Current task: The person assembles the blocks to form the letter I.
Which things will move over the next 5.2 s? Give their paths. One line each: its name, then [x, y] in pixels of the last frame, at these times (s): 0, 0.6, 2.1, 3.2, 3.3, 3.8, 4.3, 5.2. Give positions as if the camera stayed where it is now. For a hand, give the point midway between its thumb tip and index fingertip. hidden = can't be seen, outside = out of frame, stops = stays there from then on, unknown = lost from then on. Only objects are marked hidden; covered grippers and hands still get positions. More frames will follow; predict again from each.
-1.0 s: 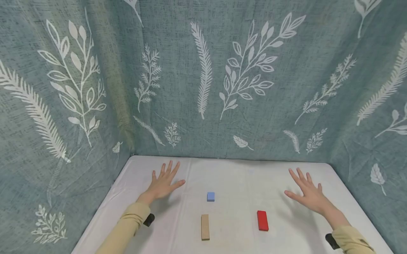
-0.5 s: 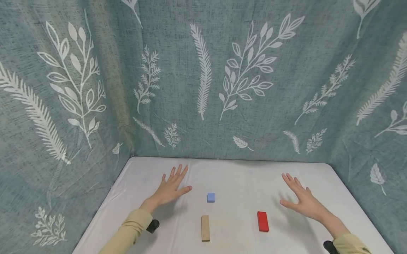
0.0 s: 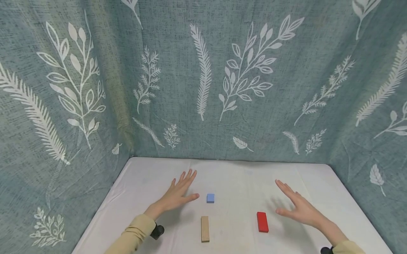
red rectangular block: [263, 222] [263, 222] [263, 222] [263, 222] [263, 221] [267, 210] [262, 207] [255, 215]
left hand: [190, 180] [200, 191] [199, 224] stops
right hand: [264, 192] [256, 202] [253, 215] [253, 219] [253, 218] [257, 208] [252, 203] [246, 211]

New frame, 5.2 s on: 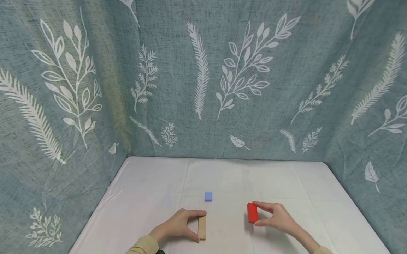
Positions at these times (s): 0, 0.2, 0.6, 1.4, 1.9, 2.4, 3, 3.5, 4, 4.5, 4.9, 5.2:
red rectangular block: [252, 212] [251, 214] [247, 217] [245, 222] stops
right hand: [244, 209] [241, 210] [239, 213] [236, 219] stops

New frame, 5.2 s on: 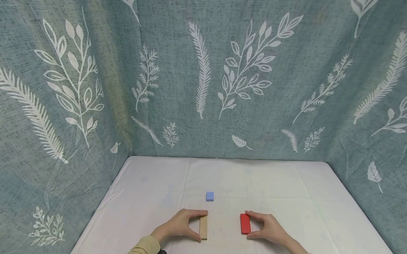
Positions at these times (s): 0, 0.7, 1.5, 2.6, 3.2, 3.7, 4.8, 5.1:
long natural wood block: [203, 226] [203, 226] [203, 227] [203, 226] [203, 225] [203, 220] [209, 202] [211, 198]

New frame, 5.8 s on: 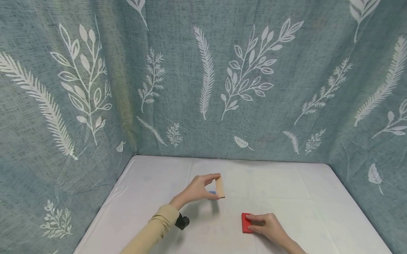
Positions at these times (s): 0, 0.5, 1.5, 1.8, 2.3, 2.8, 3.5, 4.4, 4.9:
long natural wood block: [220, 187] [225, 185] [237, 184] [241, 186] [245, 187] [245, 192] [245, 197] [245, 201] [245, 202]
left hand: [212, 184] [217, 182] [229, 181] [233, 183] [237, 184] [237, 189] [237, 194] [237, 197] [237, 199]

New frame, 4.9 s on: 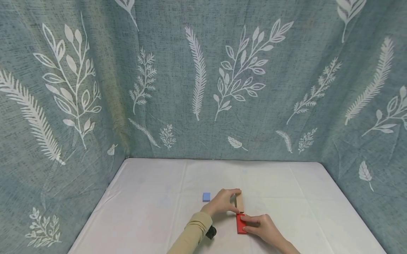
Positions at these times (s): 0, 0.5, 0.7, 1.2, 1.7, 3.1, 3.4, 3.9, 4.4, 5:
right hand: [233, 220] [232, 220] [233, 220] [233, 220] [233, 220] [233, 219] [233, 219] [232, 220] [232, 215] [230, 211]

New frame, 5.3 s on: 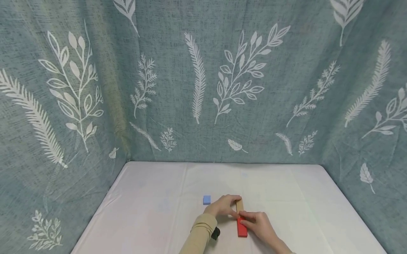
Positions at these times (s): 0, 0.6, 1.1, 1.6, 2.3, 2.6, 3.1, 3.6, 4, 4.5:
left hand: [232, 206] [231, 205] [232, 203] [228, 196] [210, 186] [207, 185] [201, 188] [198, 196] stops

